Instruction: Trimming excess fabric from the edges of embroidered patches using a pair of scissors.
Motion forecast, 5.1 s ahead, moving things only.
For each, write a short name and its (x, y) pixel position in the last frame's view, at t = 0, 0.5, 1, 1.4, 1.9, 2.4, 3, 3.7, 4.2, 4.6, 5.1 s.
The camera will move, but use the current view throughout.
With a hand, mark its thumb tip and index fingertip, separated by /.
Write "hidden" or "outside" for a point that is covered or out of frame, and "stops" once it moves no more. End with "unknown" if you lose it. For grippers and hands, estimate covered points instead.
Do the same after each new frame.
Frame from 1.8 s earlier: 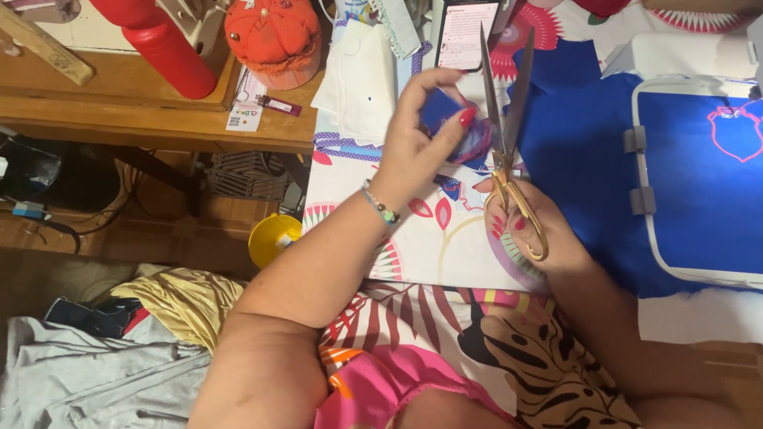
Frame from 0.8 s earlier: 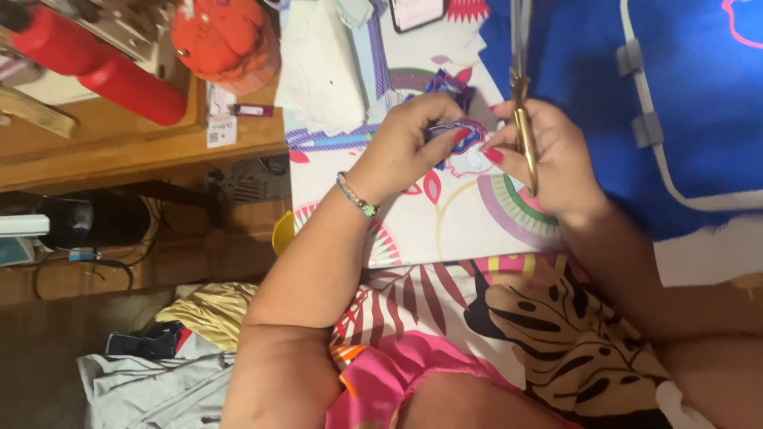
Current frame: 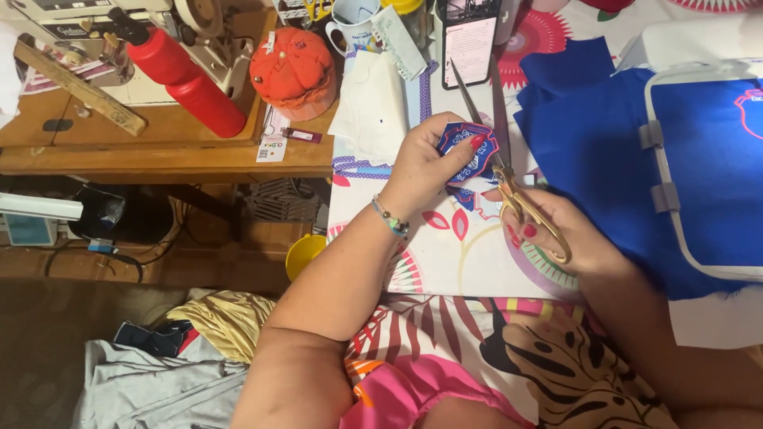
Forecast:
blue embroidered patch with pink border: (470, 151) (472, 155) (469, 161) (473, 160) (482, 165) (491, 173) (500, 172) (502, 165) (502, 164) (503, 163) (477, 150)
left hand: (475, 139)/(473, 140) (481, 145)/(479, 144) (483, 147)/(482, 143) (486, 147)/(485, 145) (488, 146)/(490, 146) (489, 148)/(494, 151) (489, 149)/(493, 156) (494, 150)/(498, 154) (494, 147)/(497, 152) (493, 147)/(497, 153) (483, 138)/(487, 127)
right hand: (519, 229)/(491, 201) (511, 225)/(498, 218) (522, 232)/(495, 202) (513, 228)/(504, 226) (512, 224)/(493, 210) (513, 224)/(504, 224) (527, 219)/(520, 224) (540, 211)/(492, 198) (536, 210)/(482, 181) (531, 212)/(482, 190) (514, 221)/(503, 207)

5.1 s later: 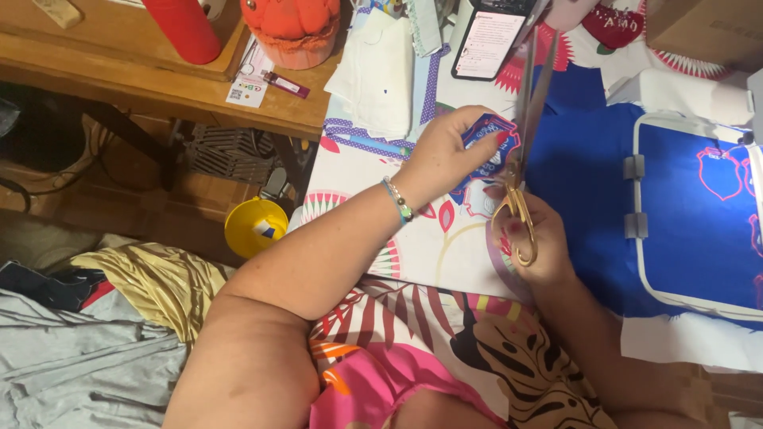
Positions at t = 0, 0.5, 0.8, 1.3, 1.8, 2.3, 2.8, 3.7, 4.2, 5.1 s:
gold-handled scissors: (515, 170) (557, 163) (561, 158) (529, 171) (512, 174) (515, 173) (513, 174) (510, 179) (510, 179) (501, 181)
blue embroidered patch with pink border: (491, 145) (496, 198) (504, 184) (474, 98) (494, 118) (494, 128) (490, 124) (490, 119) (493, 121) (487, 127)
left hand: (501, 134)/(506, 124) (505, 203)/(506, 186) (508, 157)/(505, 133) (484, 111)/(474, 102) (502, 136)/(496, 131) (508, 141)/(507, 139) (505, 142)/(504, 138) (499, 148)/(496, 146) (500, 151)/(499, 148) (482, 157)/(483, 150)
right hand: (509, 222)/(495, 207) (514, 204)/(527, 173) (518, 197)/(529, 171) (511, 212)/(504, 200) (496, 218)/(494, 193) (510, 221)/(497, 192) (509, 224)/(498, 195) (501, 228)/(496, 196) (500, 227)/(494, 195) (498, 237)/(494, 203)

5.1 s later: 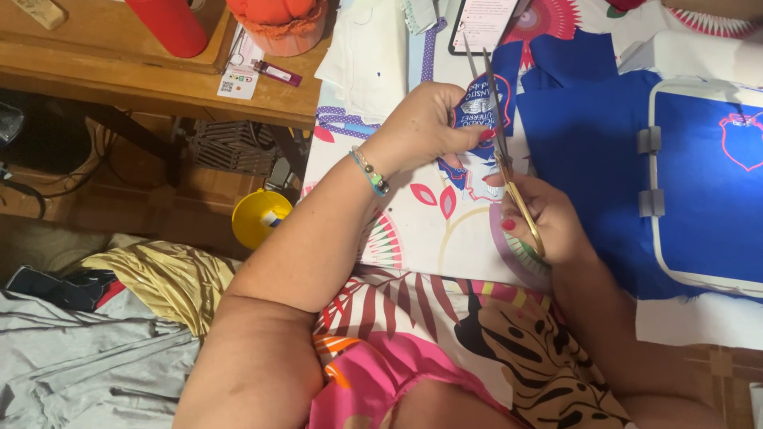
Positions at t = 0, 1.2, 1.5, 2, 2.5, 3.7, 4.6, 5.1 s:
gold-handled scissors: (503, 161) (498, 163) (497, 163) (505, 159) (510, 161) (509, 165) (519, 156) (522, 152)
blue embroidered patch with pink border: (485, 105) (478, 109) (480, 108) (483, 106) (484, 119) (486, 143) (504, 149) (521, 146)
left hand: (481, 137)/(482, 130) (484, 141)/(484, 141) (487, 142)/(486, 142) (492, 132)/(493, 118) (494, 140)/(494, 131) (493, 123)/(498, 126) (504, 126)/(506, 133) (511, 134)/(508, 138)
right hand: (502, 220)/(498, 184) (501, 226)/(487, 185) (497, 224)/(488, 186) (514, 215)/(493, 176) (516, 214)/(493, 179) (515, 214)/(495, 185) (513, 207)/(505, 206) (533, 198)/(496, 192)

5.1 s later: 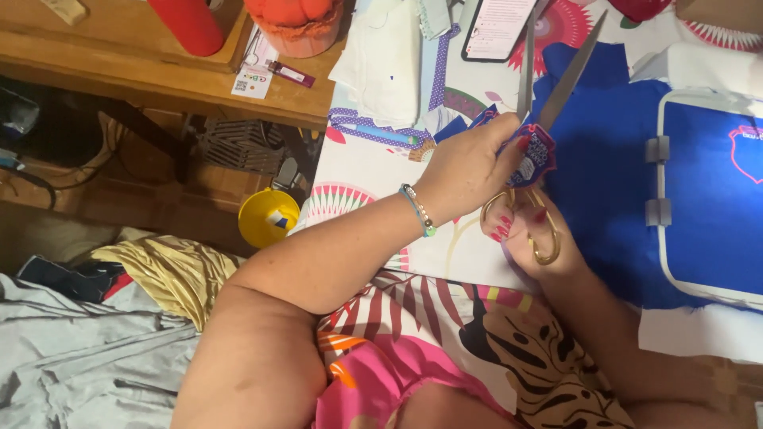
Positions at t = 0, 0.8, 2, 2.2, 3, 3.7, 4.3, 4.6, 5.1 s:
gold-handled scissors: (529, 161) (526, 156) (529, 164) (527, 165) (550, 155) (542, 160) (520, 164) stops
blue embroidered patch with pink border: (529, 155) (535, 153) (508, 125) (495, 122) (490, 171) (501, 142) (488, 128) stops
left hand: (520, 143)/(516, 146) (512, 146)/(509, 151) (507, 124)/(497, 104) (497, 119)/(500, 105) (492, 157)/(501, 150) (510, 129)/(505, 125) (503, 121)/(501, 118) (502, 125)/(501, 125) (501, 117)/(499, 118)
right hand: (540, 207)/(503, 199) (549, 204)/(516, 204) (502, 212)/(506, 195) (513, 214)/(507, 187) (529, 209)/(525, 169) (525, 198)/(524, 172) (515, 220)/(504, 189) (513, 213)/(503, 184) (519, 214)/(504, 186)

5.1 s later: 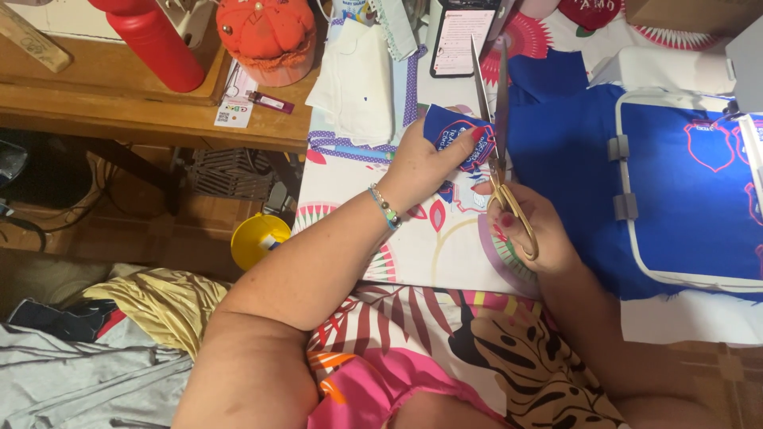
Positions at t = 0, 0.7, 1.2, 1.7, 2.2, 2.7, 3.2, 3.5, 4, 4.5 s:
gold-handled scissors: (496, 167) (494, 168) (494, 170) (510, 165) (542, 155) (521, 160) (504, 160) stops
blue embroidered patch with pink border: (461, 138) (456, 134) (452, 133) (459, 134) (486, 191) (479, 137) (479, 158) (479, 160) (482, 165) (482, 166)
left hand: (472, 124)/(472, 125) (472, 129)/(470, 124) (468, 126)/(468, 125) (468, 120)/(470, 121) (483, 165)/(491, 139) (462, 122)/(469, 109) (468, 128)/(476, 115) (470, 133)/(473, 135) (478, 133)/(483, 138) (478, 135)/(480, 139)
right hand: (500, 215)/(485, 190) (494, 222)/(487, 194) (492, 220)/(488, 196) (502, 209)/(492, 186) (503, 200)/(521, 169) (485, 206)/(516, 165) (473, 204)/(515, 161) (474, 205)/(515, 165) (473, 205)/(514, 165) (475, 208)/(511, 171)

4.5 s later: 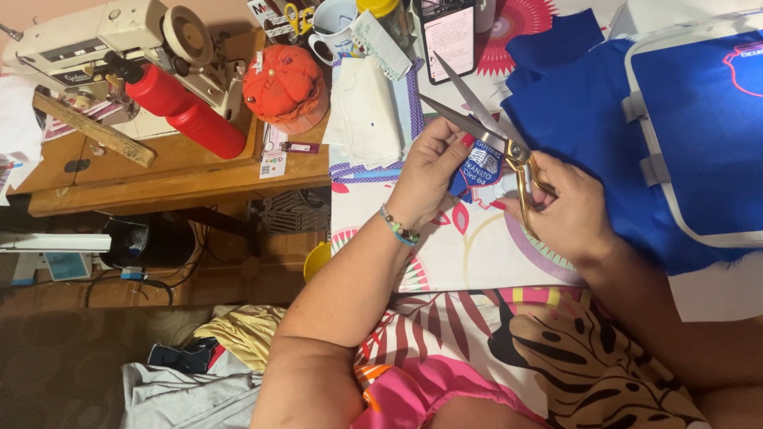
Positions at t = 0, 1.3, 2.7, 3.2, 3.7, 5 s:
gold-handled scissors: (513, 150) (559, 123) (503, 162) stops
blue embroidered patch with pink border: (482, 163) (506, 164) (453, 124) (453, 120) (447, 118) (453, 124)
left hand: (470, 135)/(474, 137) (499, 180)/(498, 169) (450, 122)/(453, 126) (451, 122)/(457, 117) (447, 121)/(454, 119) (451, 124)/(459, 123)
right hand: (494, 203)/(524, 158) (526, 181)/(536, 151) (513, 215)/(497, 183) stops

